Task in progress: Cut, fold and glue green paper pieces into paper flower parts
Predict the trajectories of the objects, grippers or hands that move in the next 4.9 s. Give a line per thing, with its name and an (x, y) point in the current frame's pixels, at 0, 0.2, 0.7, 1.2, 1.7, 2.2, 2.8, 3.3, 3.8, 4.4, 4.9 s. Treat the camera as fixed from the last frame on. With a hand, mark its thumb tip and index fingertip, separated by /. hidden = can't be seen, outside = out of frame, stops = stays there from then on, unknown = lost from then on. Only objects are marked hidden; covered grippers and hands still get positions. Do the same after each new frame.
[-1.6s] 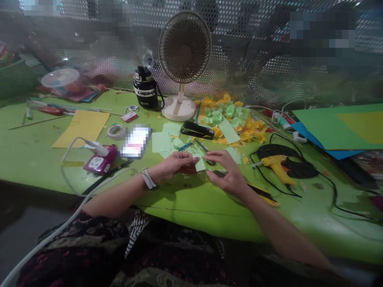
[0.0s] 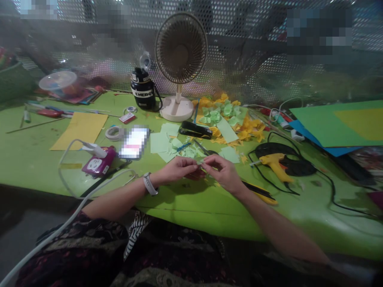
light green paper piece: (200, 165) (200, 166) (201, 168) (201, 166) (200, 164) (195, 158) (193, 155) (191, 148) stops
black-handled scissors: (206, 151) (206, 151) (206, 151) (206, 151) (206, 151) (206, 151) (211, 157) (213, 158) (203, 163) stops
left hand: (202, 168)/(202, 173) (202, 167)/(202, 172) (202, 169)/(202, 174) (204, 169)/(200, 176) (201, 162)/(196, 166) (198, 157)/(195, 161) (194, 153)/(193, 156) (191, 148)/(188, 151) stops
right hand: (201, 166)/(204, 166) (201, 166)/(203, 165) (200, 165)/(207, 173) (201, 165)/(207, 173) (200, 164)/(204, 170) (206, 159)/(209, 163) (215, 165)/(219, 162) (210, 162)/(214, 159) (198, 172)/(205, 169) stops

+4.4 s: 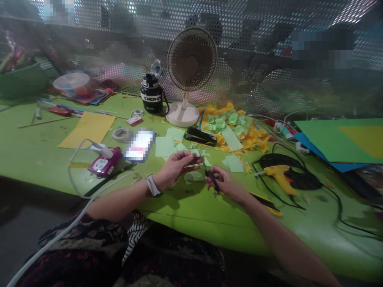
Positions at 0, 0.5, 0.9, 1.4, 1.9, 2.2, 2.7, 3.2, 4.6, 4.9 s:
black-handled scissors: (209, 171) (209, 171) (208, 171) (208, 170) (209, 170) (209, 170) (208, 170) (209, 171) (218, 160) (219, 162)
right hand: (201, 180)/(209, 178) (201, 177)/(209, 178) (201, 175)/(209, 178) (203, 176)/(209, 179) (203, 174)/(210, 178) (204, 174)/(210, 179) (204, 175)/(210, 179) (204, 175)/(211, 180) (218, 164)/(222, 164) (220, 170)/(222, 164)

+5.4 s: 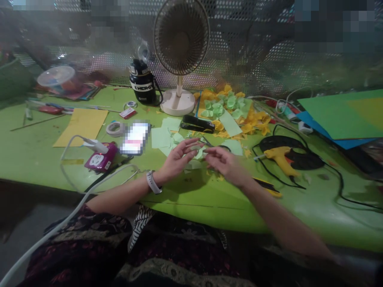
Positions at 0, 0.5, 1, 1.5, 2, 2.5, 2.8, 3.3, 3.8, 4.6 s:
light green paper piece: (200, 153) (202, 157) (195, 163) (200, 161) (203, 157) stops
light green paper cutout: (193, 165) (193, 165) (191, 165) (198, 162) (202, 159) stops
left hand: (198, 152)/(200, 140) (201, 157)/(203, 149) (187, 169)/(183, 165) (193, 165)/(192, 160) (202, 160)/(198, 160) (200, 159)/(200, 157) (201, 161)/(202, 158) stops
right hand: (204, 156)/(203, 155) (203, 157)/(202, 155) (197, 164)/(200, 167) (201, 159)/(205, 161) (206, 155)/(208, 156) (203, 159)/(205, 156) (203, 159)/(203, 154) (202, 160)/(202, 157) (203, 160)/(203, 155) (201, 160)/(209, 164)

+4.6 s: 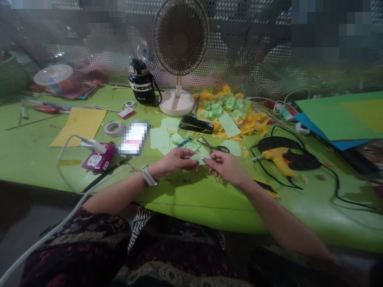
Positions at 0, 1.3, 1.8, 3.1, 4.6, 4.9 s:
light green paper piece: (199, 159) (200, 159) (196, 152) (185, 125) (198, 166) (197, 167)
light green paper cutout: (199, 159) (200, 160) (196, 152) (185, 125) (198, 166) (197, 167)
black stapler: (196, 125) (196, 125) (196, 125) (219, 140) (214, 167) (212, 168)
left hand: (199, 164)/(201, 158) (199, 160)/(194, 162) (195, 154)/(190, 153) (181, 130)/(178, 132) (198, 169)/(196, 163) (200, 169)/(196, 162)
right hand: (200, 161)/(208, 165) (201, 159)/(207, 162) (212, 146)/(217, 149) (221, 145)/(224, 138) (203, 145)/(201, 147) (191, 144)/(192, 142)

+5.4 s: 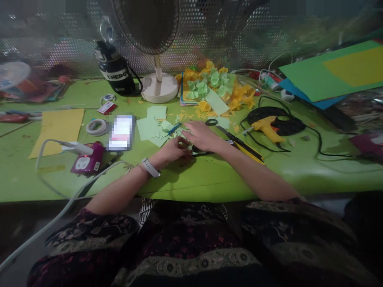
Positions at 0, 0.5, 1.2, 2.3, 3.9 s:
right hand: (181, 131)/(181, 126) (183, 131)/(182, 132) (184, 131)/(185, 138) stops

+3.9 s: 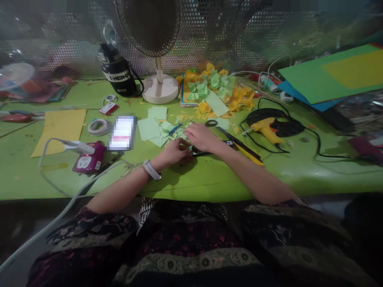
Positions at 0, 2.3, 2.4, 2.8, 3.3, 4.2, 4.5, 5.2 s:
light green paper piece: hidden hidden hidden (190, 150) (190, 139) (188, 132) stops
light green paper cutout: hidden hidden hidden (190, 150) (190, 139) (188, 133) stops
black stapler: (205, 151) (205, 151) (204, 150) (206, 147) (211, 135) (214, 117) stops
left hand: (192, 152)/(189, 147) (214, 132)/(216, 129) (203, 122)/(208, 113) (189, 150)/(190, 145) (189, 144)/(187, 139) (185, 136)/(186, 132) stops

